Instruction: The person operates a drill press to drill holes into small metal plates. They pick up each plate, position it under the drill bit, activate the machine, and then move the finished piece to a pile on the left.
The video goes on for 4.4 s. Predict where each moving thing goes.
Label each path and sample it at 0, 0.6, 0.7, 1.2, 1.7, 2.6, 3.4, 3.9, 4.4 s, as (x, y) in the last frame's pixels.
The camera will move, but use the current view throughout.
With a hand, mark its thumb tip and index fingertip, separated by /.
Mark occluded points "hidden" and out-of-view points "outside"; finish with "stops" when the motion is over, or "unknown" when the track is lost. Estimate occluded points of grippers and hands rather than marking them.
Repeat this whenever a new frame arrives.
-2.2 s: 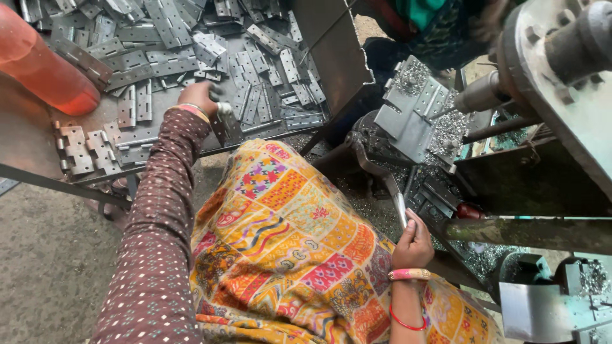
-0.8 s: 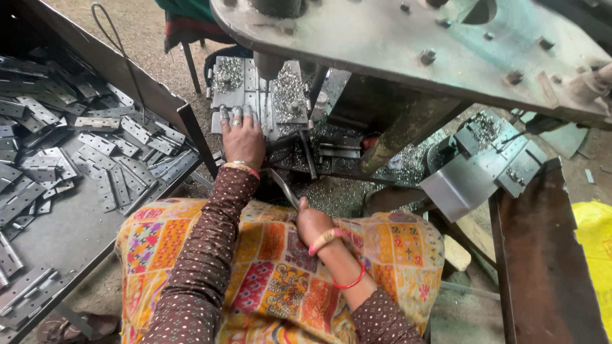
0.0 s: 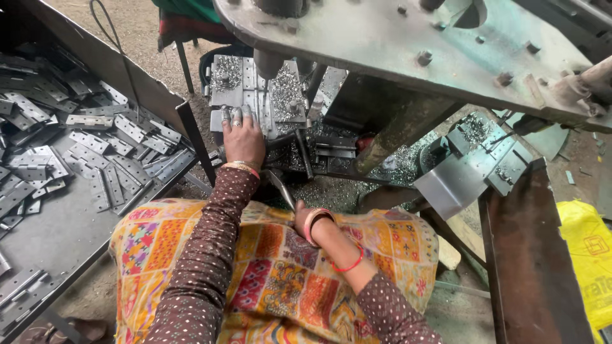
bent metal drill press lever: (280, 186) (282, 178) (283, 173) (282, 175) (286, 178) (288, 176) (282, 183) stops
steel hinge: (253, 74) (253, 63) (253, 59) hidden hidden hidden hidden hidden hidden
steel hinge: (255, 103) (258, 93) (258, 88) (257, 78) (259, 86) (250, 113) (260, 103) (259, 89) (256, 75)
left hand: (254, 129)/(252, 120) (255, 119)/(253, 107) (257, 117)/(253, 105) (258, 114)/(255, 113) (262, 121)/(258, 120) (254, 129)/(246, 112) (257, 125)/(255, 120) (258, 128)/(256, 127) (255, 123)/(254, 123)
right hand: (301, 214)/(303, 209) (304, 203)/(308, 198) (301, 199)/(306, 193) (298, 203)/(305, 191) (297, 198)/(302, 178) (300, 192)/(303, 177) (290, 220)/(305, 206) (300, 221)/(303, 207) (294, 225)/(302, 199)

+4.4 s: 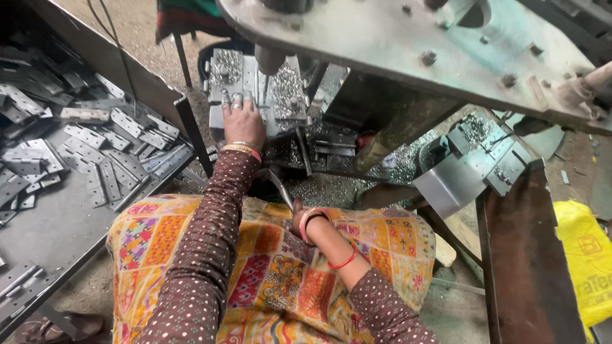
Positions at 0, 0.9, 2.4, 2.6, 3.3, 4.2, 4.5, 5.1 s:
steel hinge: hidden (133, 140) (265, 124) (263, 119) (258, 112) (262, 91) (256, 93) (258, 84)
left hand: (254, 128)/(253, 128) (142, 136)/(134, 137) (263, 145)/(259, 133) (263, 144)/(258, 135) (258, 136)/(254, 131) (260, 120)/(259, 118) (255, 125)/(253, 117) (262, 114)/(258, 111)
right hand: (293, 230)/(301, 203) (295, 204)/(297, 193) (291, 206)/(298, 192) (291, 205)/(298, 189) (303, 229)/(300, 195) (296, 199)/(305, 204) (295, 213)/(304, 201) (296, 215)/(302, 193)

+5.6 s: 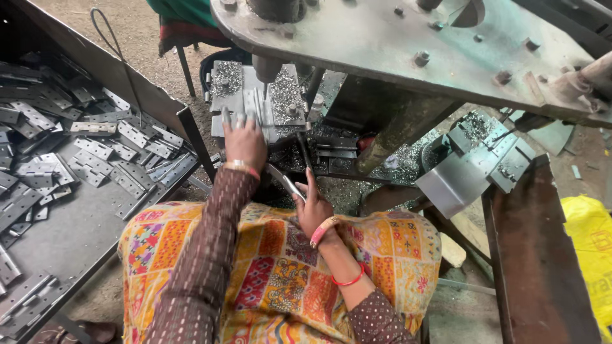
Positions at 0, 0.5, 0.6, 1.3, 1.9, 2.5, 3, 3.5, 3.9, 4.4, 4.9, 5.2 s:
bent metal drill press lever: (285, 181) (283, 182) (284, 182) (281, 187) (282, 184) (279, 190) (280, 190) (285, 184) (278, 181) (279, 182) (272, 186) (268, 181)
two-pronged wire hook: (123, 60) (123, 60) (123, 60) (123, 60) (123, 60) (123, 60) (123, 60) (123, 60) (105, 41) (58, 97) (122, 142) (119, 124)
steel hinge: (256, 104) (250, 108) (247, 116) (258, 116) (256, 104) (254, 94) (255, 85) (260, 92) stops
left hand: (258, 140)/(256, 141) (262, 124)/(252, 122) (256, 130)/(254, 116) (257, 133)/(252, 120) (257, 124)/(255, 116) (256, 125)/(252, 121) (259, 120)/(254, 116) (204, 131)/(194, 119) (118, 42)/(45, 17) (62, 139)/(48, 133) (138, 190)/(107, 173) (130, 165)/(114, 146)
right hand: (296, 196)/(311, 170) (297, 198)/(311, 174) (297, 197)/(310, 174) (296, 208)/(302, 194) (294, 208)/(307, 204) (297, 223)/(300, 208) (296, 215)/(304, 206) (297, 199)/(297, 186) (299, 201)/(295, 191) (297, 197)/(294, 188) stops

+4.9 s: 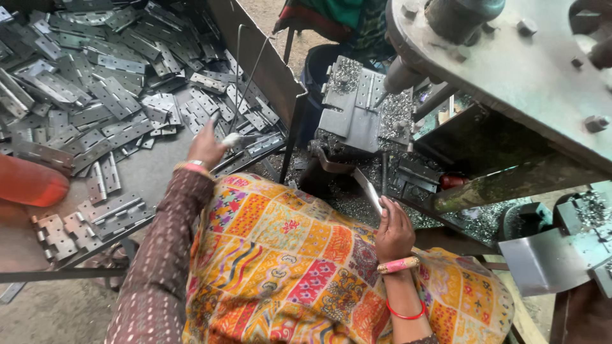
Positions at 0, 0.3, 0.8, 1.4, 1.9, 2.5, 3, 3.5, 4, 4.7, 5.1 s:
two-pronged wire hook: (239, 96) (237, 78) (218, 103) (195, 108) (221, 100) (211, 99) (221, 99) (217, 107) (215, 106) (221, 102) (221, 100)
left hand: (232, 143)/(213, 118) (229, 117)/(223, 96) (207, 144)/(212, 128) (186, 150)/(194, 122) (220, 129)/(219, 126) (209, 131)/(210, 116) (219, 123)/(221, 117) (208, 133)/(212, 122) (206, 137)/(210, 121) (216, 129)/(219, 118) (215, 124)/(217, 115)

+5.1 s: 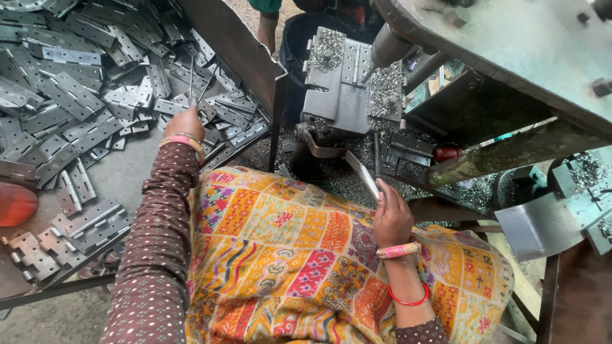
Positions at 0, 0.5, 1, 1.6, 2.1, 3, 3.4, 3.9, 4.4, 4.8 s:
two-pronged wire hook: (196, 94) (176, 101) (195, 107) (190, 142) (181, 161) (163, 82) (121, 154) (121, 158) (155, 103) (125, 175)
left hand: (193, 120)/(195, 110) (172, 137)/(174, 120) (184, 142)/(189, 123) (169, 186)/(174, 166) (155, 201)/(166, 184) (152, 107)/(160, 90) (109, 199)/(112, 177) (121, 204)/(114, 176) (154, 127)/(151, 113) (114, 213)/(113, 192)

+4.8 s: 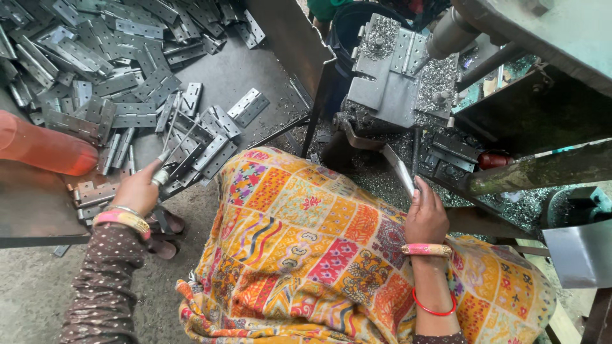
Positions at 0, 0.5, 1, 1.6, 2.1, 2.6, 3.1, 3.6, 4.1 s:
two-pronged wire hook: (174, 141) (227, 115) (255, 62) outside outside stops
steel hinge: hidden hidden hidden hidden (196, 157) (180, 149) (192, 150) (251, 64) (400, 98)
left hand: (161, 176)/(161, 156) (215, 148)/(222, 128) (245, 108)/(244, 86) outside (156, 129)/(141, 110) (193, 165)/(200, 147) (189, 160)/(186, 146) (243, 70)/(240, 60) (383, 128)/(385, 105)
right hand: (419, 191)/(419, 176) (418, 192)/(421, 177) (420, 190)/(423, 176) (420, 189)/(420, 177) (416, 191)/(415, 178) (416, 188)/(415, 177) (415, 191)/(416, 176) (410, 190)/(412, 178) (405, 191)/(412, 177)

